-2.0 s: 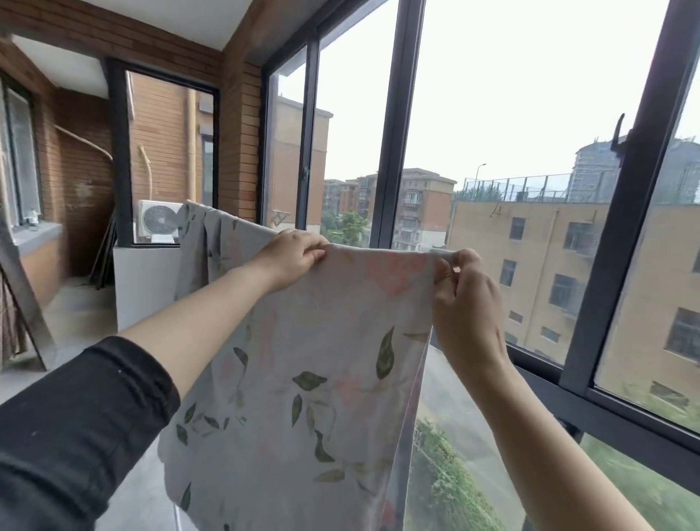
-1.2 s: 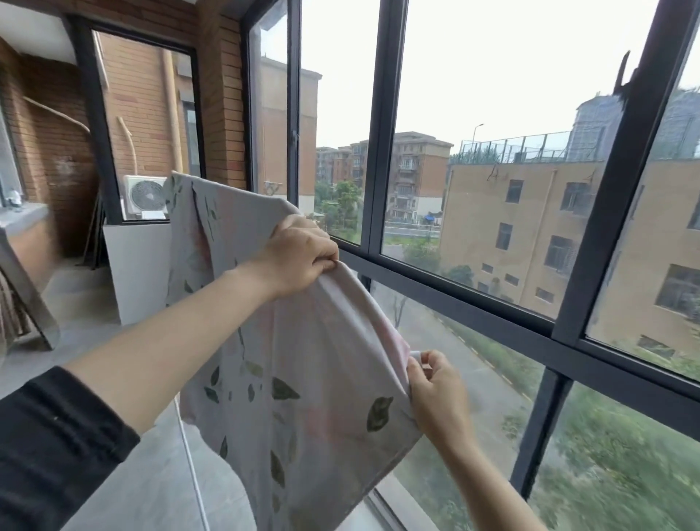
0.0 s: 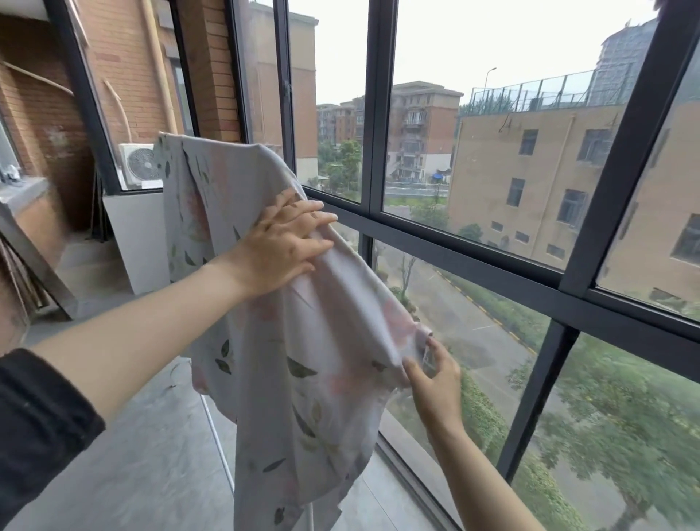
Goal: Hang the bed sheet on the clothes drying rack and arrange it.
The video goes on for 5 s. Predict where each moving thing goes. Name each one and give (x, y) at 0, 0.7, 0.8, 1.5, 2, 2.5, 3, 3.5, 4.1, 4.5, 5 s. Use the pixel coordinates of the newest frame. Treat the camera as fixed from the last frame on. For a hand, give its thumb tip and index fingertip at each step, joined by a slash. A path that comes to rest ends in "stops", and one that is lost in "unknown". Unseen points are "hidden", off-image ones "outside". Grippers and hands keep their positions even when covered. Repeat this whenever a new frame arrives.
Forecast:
white floral bed sheet: (284, 328) (281, 323) (284, 325) (297, 325) (293, 316) (228, 317) (218, 342) (203, 331) (127, 251) (151, 227) (183, 208)
left hand: (305, 267)/(321, 245) (309, 263)/(312, 248) (312, 261)/(311, 248) (318, 256)/(321, 223) (335, 225)/(335, 196) (318, 210)/(320, 217) (305, 268)/(308, 281) (272, 265)/(282, 268) (178, 203)/(184, 205) (173, 184)/(182, 188) (189, 155)/(193, 134)
right hand: (407, 358)/(425, 335) (348, 370)/(350, 366) (350, 368)/(356, 366) (404, 322)/(385, 333) (484, 302)/(475, 309) (558, 317)/(534, 348) (404, 446)/(413, 485) (356, 331)/(379, 318) (252, 157)/(272, 149) (225, 142)/(244, 153) (204, 141)/(222, 148)

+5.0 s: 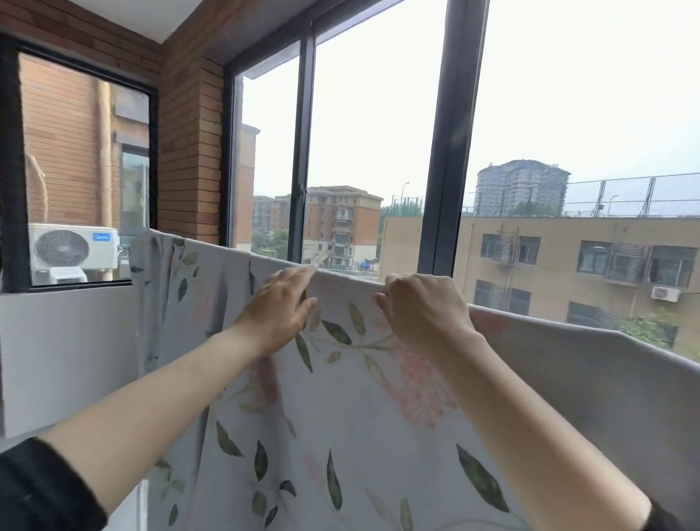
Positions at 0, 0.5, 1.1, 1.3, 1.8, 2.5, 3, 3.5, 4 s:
white floral bed sheet: (355, 411) (258, 357) (228, 322) (228, 320) (235, 308) (235, 314) (226, 317) (208, 310) (185, 306)
left hand: (315, 296)/(315, 263) (291, 278)/(306, 262) (248, 253)/(258, 241) (253, 251)/(263, 255) (316, 269)/(314, 268) (305, 278)/(295, 275) (302, 272)/(311, 272) (262, 260)/(275, 259) (229, 254)/(237, 249)
right hand: (372, 284)/(391, 293) (347, 281)/(363, 290) (282, 260)/(296, 272) (284, 262)/(298, 275) (379, 277)/(387, 294) (339, 278)/(347, 275) (344, 269)/(348, 288) (297, 260)/(309, 280) (261, 259)/(270, 268)

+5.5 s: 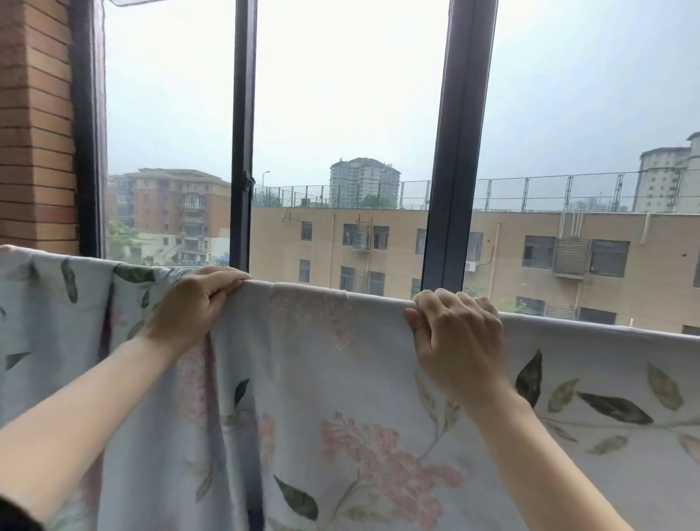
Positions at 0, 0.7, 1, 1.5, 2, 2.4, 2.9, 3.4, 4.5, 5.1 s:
white floral bed sheet: (345, 411) (288, 404) (254, 392) (220, 382) (216, 379) (220, 380) (219, 380) (216, 380) (211, 380) (186, 373)
left hand: (227, 287)/(250, 278) (246, 280)/(254, 276) (225, 280)/(233, 273) (213, 277)/(228, 263) (199, 280)/(209, 270) (208, 274)/(213, 272) (162, 267)/(167, 272) (187, 270)/(196, 269) (163, 275)/(183, 268) (153, 270)/(170, 263)
right hand: (412, 307)/(419, 322) (352, 292)/(361, 308) (347, 289)/(358, 309) (270, 282)/(275, 298) (272, 286)/(282, 300) (271, 286)/(283, 300) (269, 286)/(282, 302) (271, 287)/(283, 302) (214, 272)/(231, 292) (210, 267)/(237, 291)

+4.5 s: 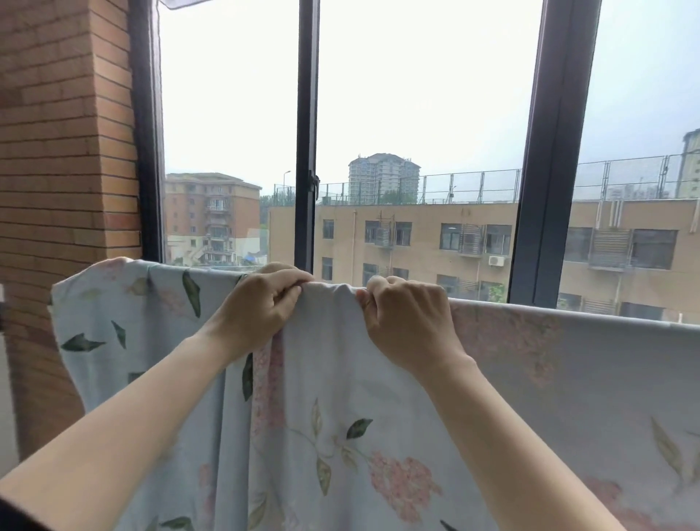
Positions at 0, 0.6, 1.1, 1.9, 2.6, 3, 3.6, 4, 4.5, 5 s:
white floral bed sheet: (366, 411) (339, 402) (270, 386) (263, 381) (269, 375) (252, 374) (256, 370) (252, 376) stops
left hand: (294, 288)/(313, 279) (283, 282)/(297, 274) (259, 282)/(267, 267) (217, 273)/(225, 269) (236, 272)/(249, 275) (222, 266)/(235, 242) (206, 268)/(209, 266) (168, 260)/(173, 257) (199, 268)/(205, 267) (160, 261)/(162, 263)
right hand: (363, 285)/(376, 306) (360, 279)/(386, 306) (316, 275)/(333, 304) (307, 273)/(325, 304) (318, 271)/(331, 299) (264, 269)/(276, 296) (273, 266)/(285, 295) (268, 267)/(279, 296) (270, 267)/(282, 295) (258, 267)/(276, 294)

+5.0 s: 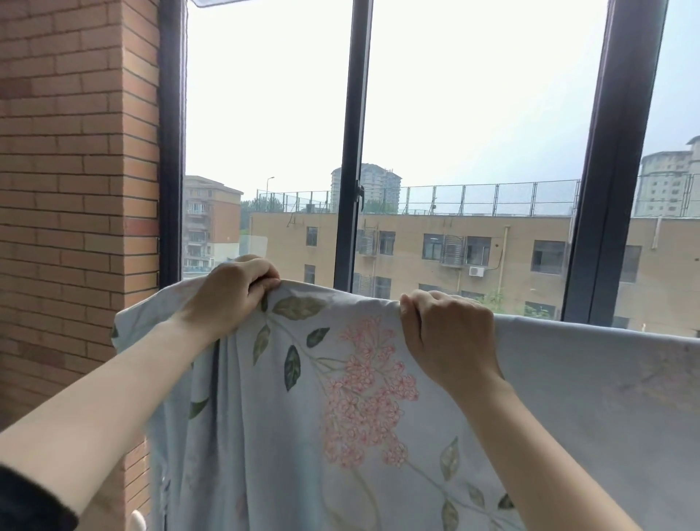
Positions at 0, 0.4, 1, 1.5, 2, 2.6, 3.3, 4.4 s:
white floral bed sheet: (405, 416) (405, 420) (371, 407) (347, 408) (358, 403) (356, 404) (345, 410) (325, 395)
left hand: (272, 282)/(274, 285) (303, 300)/(307, 298) (305, 287)/(312, 297) (246, 303)/(242, 273) (258, 278)/(264, 279) (216, 255)/(222, 253) (238, 293)/(233, 267) (218, 277)/(224, 276)
right hand: (410, 294)/(419, 322) (417, 294)/(426, 326) (333, 282)/(343, 308) (333, 286)/(345, 312) (334, 284)/(346, 312) (331, 284)/(345, 311) (337, 285)/(351, 311) (325, 285)/(349, 315)

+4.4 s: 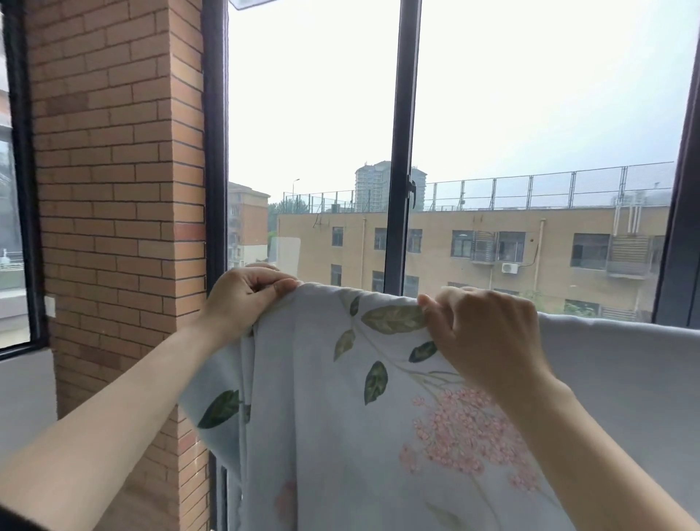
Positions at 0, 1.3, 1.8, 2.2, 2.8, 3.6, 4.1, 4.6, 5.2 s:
white floral bed sheet: (432, 422) (318, 399) (301, 406) (317, 408) (294, 411) (304, 413) (308, 419) (250, 450) (207, 485)
left hand: (295, 284)/(304, 283) (265, 300)/(261, 292) (236, 293)/(232, 298) (234, 304)/(243, 285) (221, 271)/(216, 273) (249, 280)/(250, 277) (235, 312)/(243, 302) (178, 368)/(186, 341) (117, 428)/(144, 397)
right hand: (424, 292)/(449, 327) (326, 291)/(339, 307) (327, 290)/(338, 305) (322, 288)/(335, 306) (320, 289)/(336, 308) (316, 289)/(335, 309) (317, 287)/(342, 302) (244, 341)/(243, 319) (167, 435)/(193, 406)

